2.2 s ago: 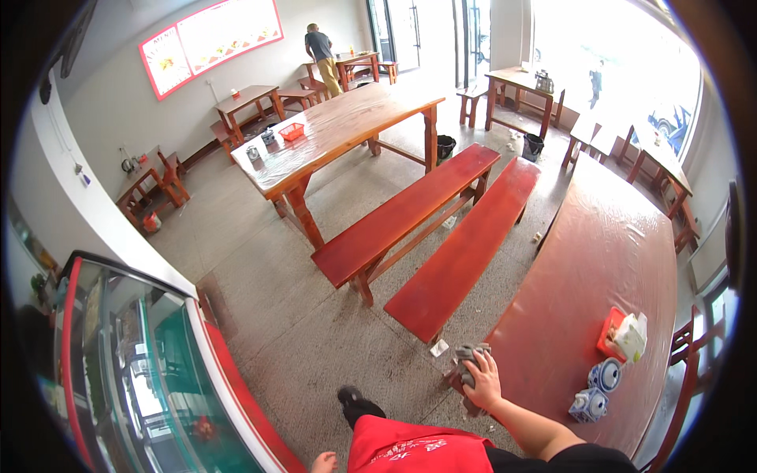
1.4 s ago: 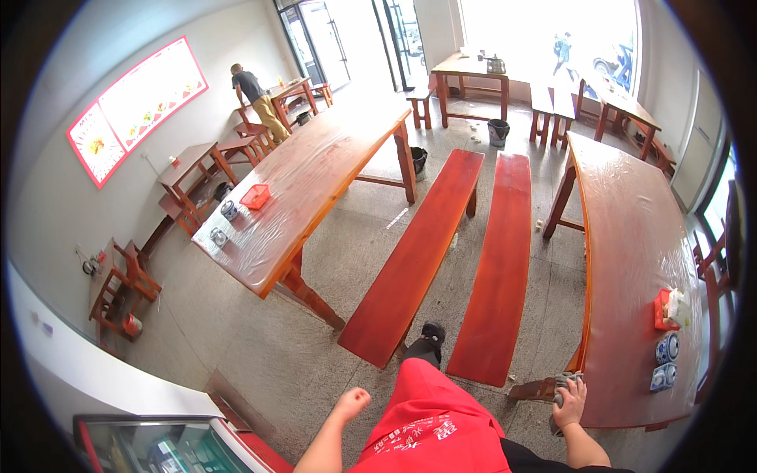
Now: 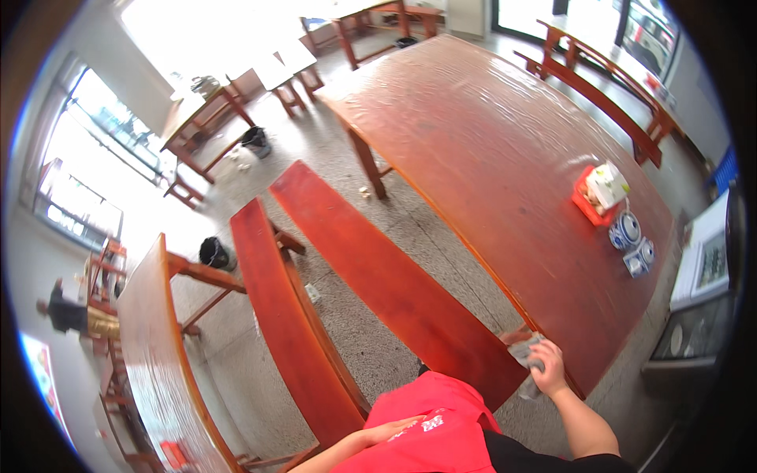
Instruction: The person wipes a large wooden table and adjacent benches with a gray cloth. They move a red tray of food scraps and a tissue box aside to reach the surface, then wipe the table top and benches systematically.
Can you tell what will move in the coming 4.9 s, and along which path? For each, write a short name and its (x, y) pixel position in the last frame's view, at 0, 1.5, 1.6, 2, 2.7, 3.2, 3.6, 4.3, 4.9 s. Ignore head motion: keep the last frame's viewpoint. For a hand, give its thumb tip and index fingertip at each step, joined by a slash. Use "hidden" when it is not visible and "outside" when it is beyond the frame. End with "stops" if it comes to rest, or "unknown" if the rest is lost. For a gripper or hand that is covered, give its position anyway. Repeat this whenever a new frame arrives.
gray cloth: (529, 358) (504, 231) (505, 233) (502, 232) (528, 270) (530, 198) (514, 290) (417, 155) (370, 118)
long red wooden bench: (384, 281) (337, 297) (334, 297) (350, 312) (378, 295) stops
left hand: (419, 422)/(427, 417) (388, 229)/(388, 231) (392, 228)/(392, 229) (399, 225)/(397, 225) (420, 201)/(430, 194) (426, 187)/(434, 168) (425, 185)/(436, 172) (390, 164)/(402, 147) (332, 92)/(335, 95)
right hand: (536, 370)/(534, 362) (480, 239)/(500, 229) (479, 243)/(499, 228) (479, 243)/(499, 222) (504, 292)/(528, 265) (509, 195)/(530, 183) (490, 324)/(508, 292) (396, 170)/(406, 154) (351, 133)/(367, 110)

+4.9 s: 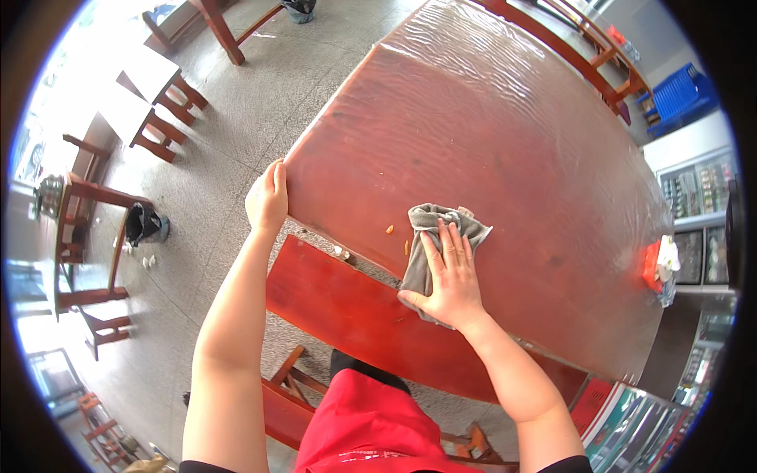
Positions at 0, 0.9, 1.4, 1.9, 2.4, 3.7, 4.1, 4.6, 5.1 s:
gray cloth: (440, 251) (346, 118) (304, 79) (388, 128) (551, 250) (610, 406) (593, 325) (542, 282) (569, 331)
left hand: (279, 165)/(280, 162) (272, 216)/(304, 220) (246, 208)/(273, 214) (298, 173)/(313, 173) (297, 181)/(290, 173) (281, 155)/(281, 155) (280, 154)/(279, 156) (274, 158)/(271, 158) (267, 156)/(261, 160)
right hand: (405, 289)/(425, 230) (346, 85)/(356, 74) (334, 46)/(323, 53) (378, 141)/(403, 107) (537, 227)/(565, 217) (637, 416)/(641, 402) (582, 362)/(588, 355) (531, 262)/(559, 258) (576, 328)/(591, 314)

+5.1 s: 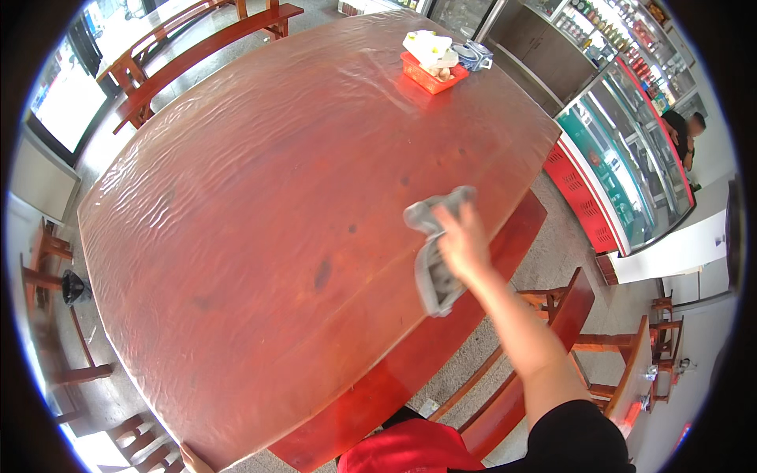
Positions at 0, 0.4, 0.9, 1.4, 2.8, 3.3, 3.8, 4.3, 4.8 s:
gray cloth: (439, 246) (262, 203) (392, 254) (213, 430) (206, 435) (313, 353) (211, 426) (340, 339) (526, 147)
left hand: (182, 440)/(186, 438) (184, 439)/(188, 437) (184, 445)/(187, 439) (190, 440)/(194, 437) (193, 452)/(189, 443) (186, 439)/(185, 422) (182, 438)/(183, 421) (251, 468)/(232, 460) (376, 312)/(337, 306)
right hand: (442, 232)/(435, 208) (246, 203)/(247, 185) (389, 245)/(381, 219) (203, 426)/(179, 411) (212, 459)/(207, 450) (339, 382)/(306, 363) (217, 448)/(195, 437) (361, 365)/(328, 352) (538, 174)/(527, 145)

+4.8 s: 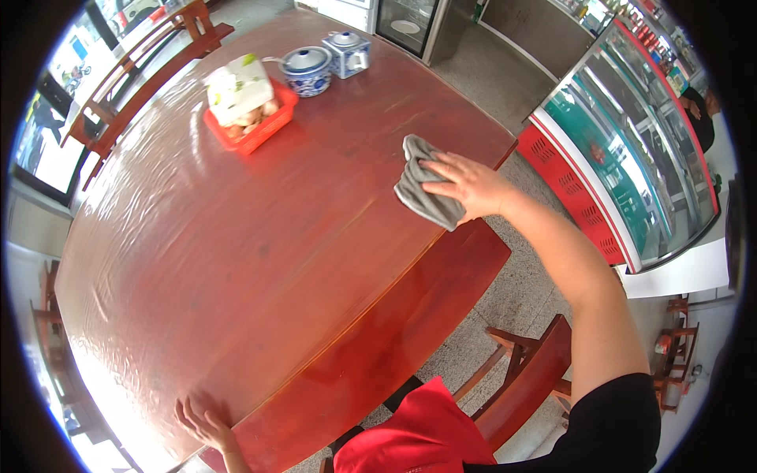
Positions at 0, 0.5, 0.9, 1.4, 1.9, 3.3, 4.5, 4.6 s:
gray cloth: (428, 184) (490, 133) (545, 109) (383, 175) (180, 398) (256, 358) (236, 346) (243, 351)
left hand: (204, 409)/(183, 397) (198, 405)/(183, 398) (209, 413)/(195, 403) (224, 412)/(205, 400) (230, 444)/(213, 437) (306, 472)/(289, 465) (178, 431)/(160, 426) (179, 430)/(161, 426)
right hand: (455, 222)/(424, 183) (511, 162)/(490, 124) (554, 122)/(562, 105) (367, 174)/(352, 145) (190, 414)/(168, 405) (249, 348)/(224, 343) (221, 329)/(201, 320) (221, 329)/(202, 319)

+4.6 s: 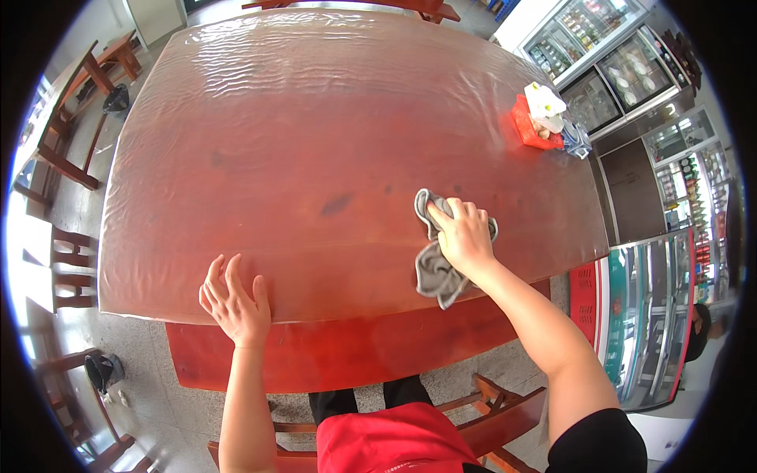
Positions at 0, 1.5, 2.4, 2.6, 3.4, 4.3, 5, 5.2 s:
gray cloth: (448, 248) (402, 293) (533, 320) (522, 323) (573, 294) (560, 285) (431, 326) (462, 293)
left hand: (257, 276)/(237, 253) (319, 400)/(307, 389) (439, 358)/(438, 347) (509, 341)/(504, 319) (504, 281)/(496, 260) (470, 263)/(469, 241) (304, 418)/(296, 408) (323, 418)/(315, 409)
right hand: (442, 219)/(429, 199) (397, 315)/(386, 300) (560, 312)/(542, 309) (539, 326)/(528, 312) (589, 289)/(585, 293) (569, 280)/(565, 278) (422, 336)/(433, 313) (457, 302)/(467, 299)

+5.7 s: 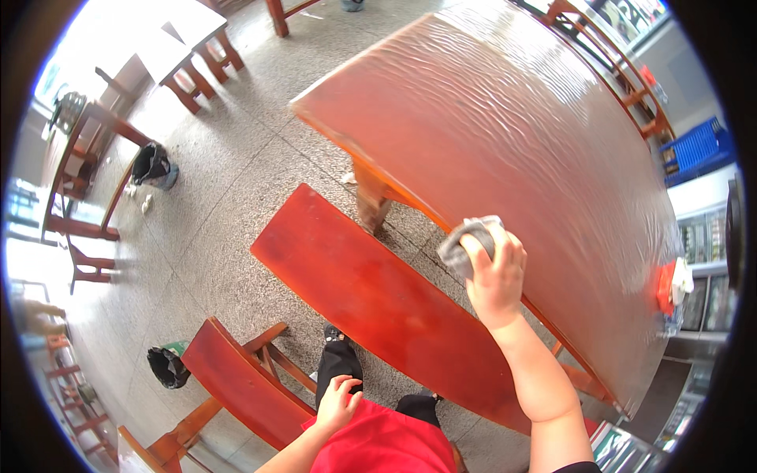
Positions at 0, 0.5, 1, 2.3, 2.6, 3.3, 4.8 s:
gray cloth: (470, 245) (247, 139) (341, 225) (284, 250) (390, 340) (321, 247) (558, 401)
left hand: (361, 396)/(357, 384) (303, 385)/(299, 377) (336, 387)/(333, 378) (302, 380)/(299, 371) (328, 385)/(326, 375) (305, 385)/(306, 376) (438, 416)/(437, 411)
right hand: (474, 257)/(463, 239) (243, 142)/(243, 124) (318, 244)/(340, 232) (275, 284)/(263, 259) (383, 368)/(369, 357) (314, 271)/(317, 240) (561, 402)/(572, 395)

